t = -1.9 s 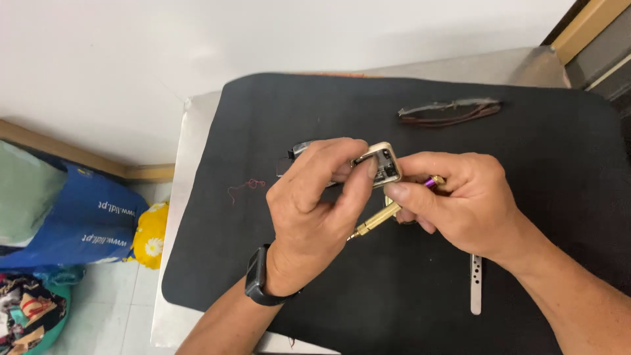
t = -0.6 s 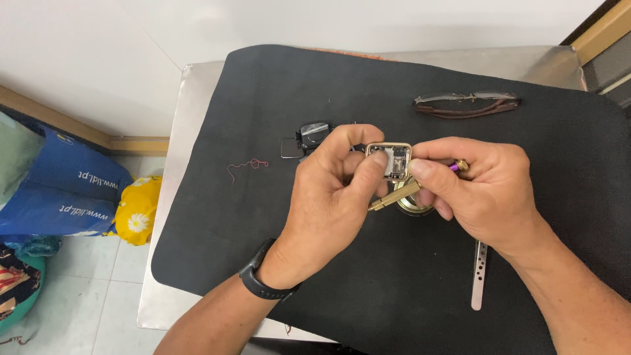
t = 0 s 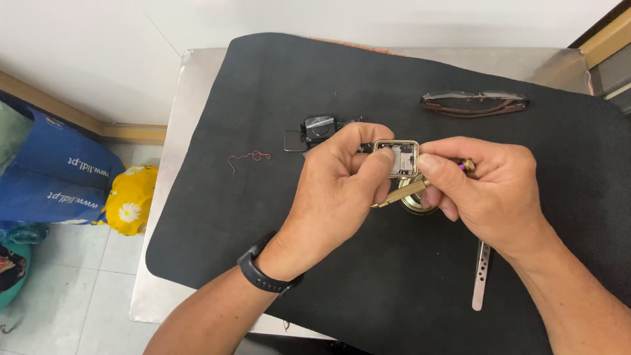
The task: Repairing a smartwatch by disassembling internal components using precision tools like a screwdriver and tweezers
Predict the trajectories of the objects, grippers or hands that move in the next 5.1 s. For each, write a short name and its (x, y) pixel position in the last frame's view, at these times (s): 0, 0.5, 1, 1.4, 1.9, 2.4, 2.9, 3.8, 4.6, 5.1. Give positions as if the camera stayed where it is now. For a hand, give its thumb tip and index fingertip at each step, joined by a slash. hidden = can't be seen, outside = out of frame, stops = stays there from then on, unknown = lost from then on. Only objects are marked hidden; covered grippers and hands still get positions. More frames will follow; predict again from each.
gold open smartwatch case: (396, 159) (405, 159) (410, 153) (406, 146) (406, 145) (395, 160) (311, 247) (306, 258) (303, 260) hidden
gold precision screwdriver with purple end: (415, 186) (420, 186) (418, 185) (422, 178) (420, 176) (411, 186) (411, 211) (313, 263) (342, 253) hidden
left hand: (387, 152)/(396, 153) (392, 161)/(402, 146) (392, 149)/(410, 125) (383, 135)/(412, 122) (382, 134)/(410, 124) (384, 166)/(396, 163) (297, 248)/(301, 231) (292, 266)/(301, 250) stops
right hand: (424, 159)/(413, 156) (426, 161)/(411, 153) (427, 157)/(416, 153) (431, 150)/(423, 145) (430, 150)/(427, 140) (415, 166)/(413, 152) (395, 200)/(379, 185) (319, 245)/(311, 242) (311, 235)/(318, 230) (294, 242)/(286, 251)

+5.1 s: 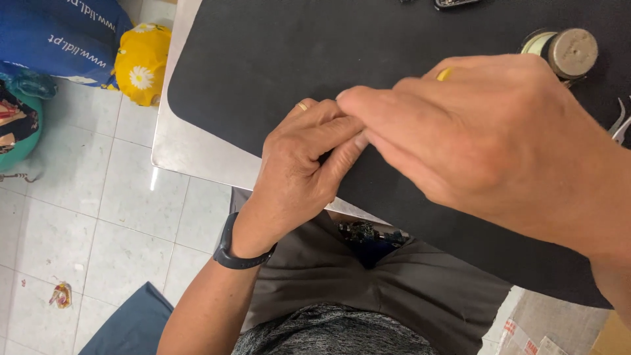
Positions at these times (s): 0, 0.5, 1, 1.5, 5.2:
left hand: (366, 136)/(380, 122) (366, 133)/(376, 130) (366, 133)/(380, 129) (365, 132)/(376, 138) (367, 132)/(381, 120)
right hand: (382, 101)/(372, 109) (384, 108)/(437, 142) (419, 122)/(391, 136) (405, 129)/(332, 109) (479, 90)/(545, 116)

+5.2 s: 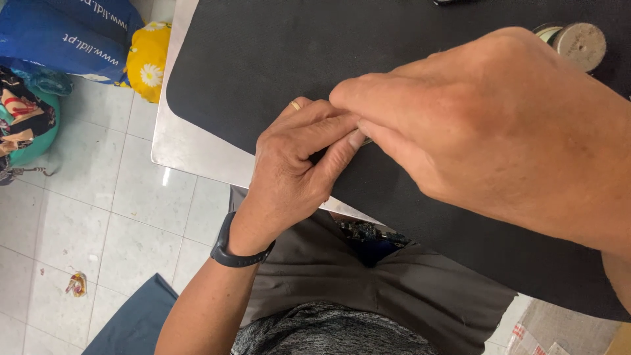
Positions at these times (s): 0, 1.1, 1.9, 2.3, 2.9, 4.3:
gold open smartwatch case: (366, 139) hidden (361, 135) (365, 125) (368, 122) (364, 134)
left hand: (359, 133)/(374, 121) (352, 133)/(370, 123) (353, 131)/(370, 118) (350, 133)/(352, 142) (354, 130)/(369, 119) (355, 132)/(369, 119)
right hand: (474, 91)/(541, 118) (367, 102)/(393, 131) (371, 105)/(341, 96) (349, 111)/(344, 107) (362, 106)/(332, 96) (382, 106)/(364, 108)

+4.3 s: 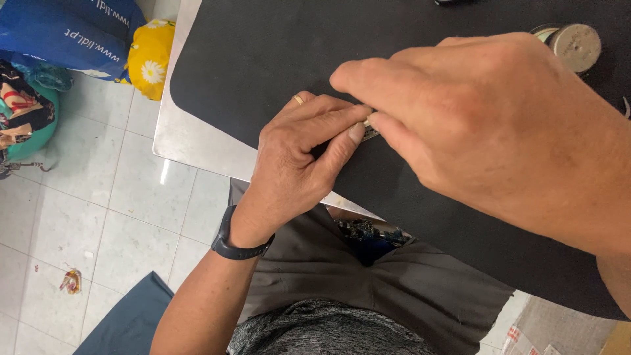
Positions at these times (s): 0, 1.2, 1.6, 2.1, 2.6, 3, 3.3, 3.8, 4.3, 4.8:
left hand: (360, 127)/(375, 114) (359, 126)/(374, 124) (360, 127)/(375, 111) (360, 125)/(374, 111) (359, 126)/(373, 122) (360, 126)/(375, 114) (360, 127)/(371, 128) (361, 127)/(373, 117) stops
right hand: (388, 102)/(370, 103) (396, 98)/(333, 91) (374, 110)/(352, 92) (386, 98)/(352, 89) (367, 93)/(365, 87) (392, 95)/(346, 75) (363, 98)/(381, 97) (380, 103)/(362, 90) (375, 78)/(385, 94) (379, 74)/(393, 104)

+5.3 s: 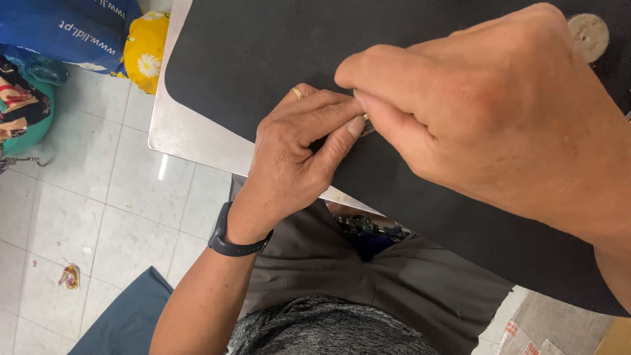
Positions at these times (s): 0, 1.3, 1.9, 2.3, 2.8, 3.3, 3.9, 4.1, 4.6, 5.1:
left hand: (360, 122)/(374, 107) (360, 120)/(375, 114) (359, 118)/(353, 144) (362, 118)/(373, 114) (361, 119)/(375, 111) (361, 118)/(365, 133) (361, 119)/(376, 113) (360, 119)/(369, 127) (356, 117)/(374, 118) (358, 116)/(369, 125)
right hand: (391, 66)/(391, 105) (374, 88)/(351, 94) (355, 90)/(361, 111) (369, 82)/(353, 81) (394, 100)/(328, 93) (361, 81)/(377, 94) (362, 82)/(384, 94) (368, 72)/(387, 97) (368, 69)/(371, 102) (368, 67)/(376, 97)

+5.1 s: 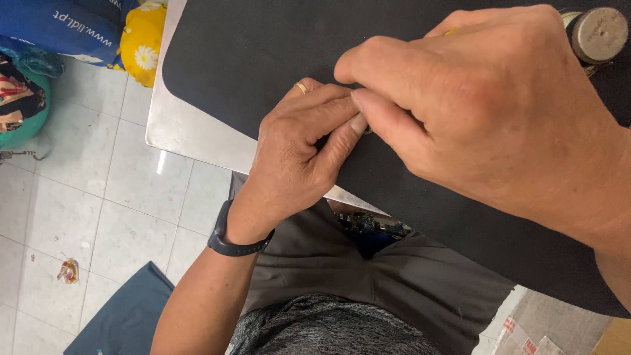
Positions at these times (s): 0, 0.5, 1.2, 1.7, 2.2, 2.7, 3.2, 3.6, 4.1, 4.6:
left hand: (363, 114)/(374, 123) (363, 118)/(382, 100) (365, 116)/(383, 105) (365, 117)/(366, 135) (361, 128)/(383, 106) (347, 123)/(381, 104) (354, 124)/(382, 106) (357, 125)/(377, 124) (360, 126)/(379, 107) (360, 127)/(380, 94)
right hand: (374, 63)/(383, 94) (393, 52)/(370, 76) (397, 68)/(354, 70) (362, 82)/(340, 81) (383, 93)/(323, 72) (382, 93)/(322, 89) (360, 85)/(355, 83) (377, 96)/(329, 93) (372, 94)/(328, 79) (387, 99)/(325, 76)

